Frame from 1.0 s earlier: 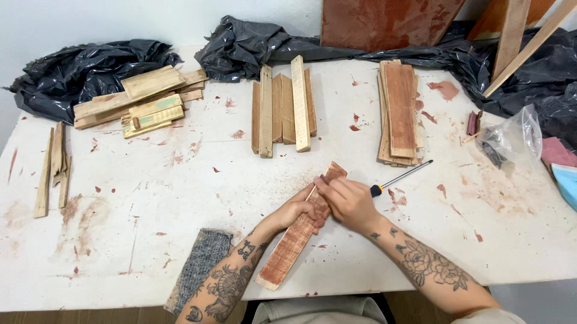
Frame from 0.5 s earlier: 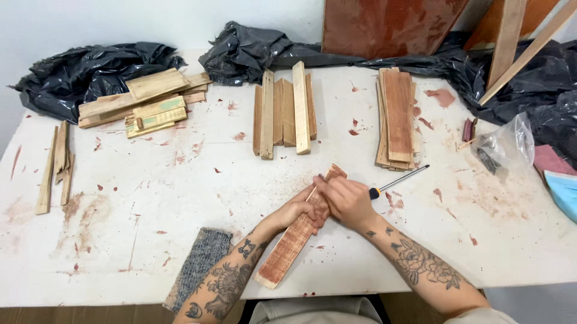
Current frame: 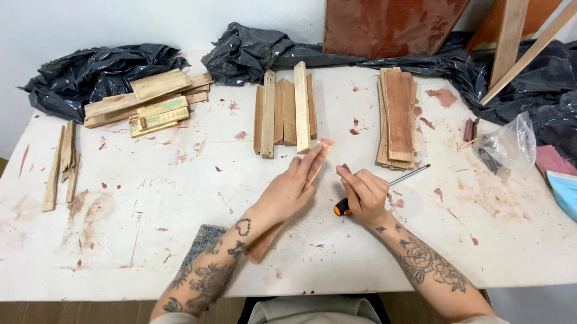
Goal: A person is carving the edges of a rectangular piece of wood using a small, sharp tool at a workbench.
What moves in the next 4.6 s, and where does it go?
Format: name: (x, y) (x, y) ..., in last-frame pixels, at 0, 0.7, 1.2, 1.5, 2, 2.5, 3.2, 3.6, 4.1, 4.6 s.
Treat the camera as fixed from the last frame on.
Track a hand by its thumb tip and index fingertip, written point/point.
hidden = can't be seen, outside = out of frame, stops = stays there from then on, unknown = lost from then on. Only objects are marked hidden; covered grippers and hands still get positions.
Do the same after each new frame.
reddish-brown wooden slat: (288, 202) (295, 185) (296, 214) (296, 220) stops
small folded piece of maroon sandpaper: (344, 168) (352, 175) (338, 181) (330, 184) (328, 191) (326, 188) (331, 182) (336, 179) (331, 187) (341, 174)
left hand: (310, 186)/(319, 148) (328, 168)/(317, 123) (324, 173)/(341, 178) (325, 182)/(341, 185) (324, 186)/(340, 185) (320, 182)/(339, 187) (327, 195)/(338, 185) (327, 195)/(338, 186) stops
right hand: (344, 178)/(338, 167) (347, 184)/(341, 173) (340, 192)/(330, 179) (330, 196)/(322, 186) (325, 201)/(317, 193) (323, 201)/(315, 189) (328, 193)/(321, 183) (335, 189)/(327, 178) (328, 198)/(321, 190) (339, 186)/(331, 175)

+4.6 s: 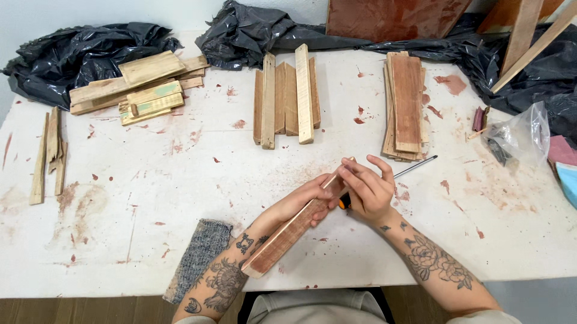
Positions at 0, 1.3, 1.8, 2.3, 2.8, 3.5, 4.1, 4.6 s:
small folded piece of maroon sandpaper: (347, 167) hidden hidden (372, 174) (342, 172) (329, 174) (334, 169) (330, 179)
left hand: (332, 192)/(347, 181) (336, 210)/(340, 159) (325, 208)/(349, 176) (339, 215)/(341, 157) (334, 204)/(332, 157) (322, 211)/(323, 164) stops
right hand: (345, 181)/(337, 168) (348, 202)/(340, 192) (346, 202)/(337, 194) (367, 183)/(370, 172) (341, 187)/(335, 175) (336, 190)/(325, 178) (335, 177)/(327, 169) (327, 187)/(324, 175)

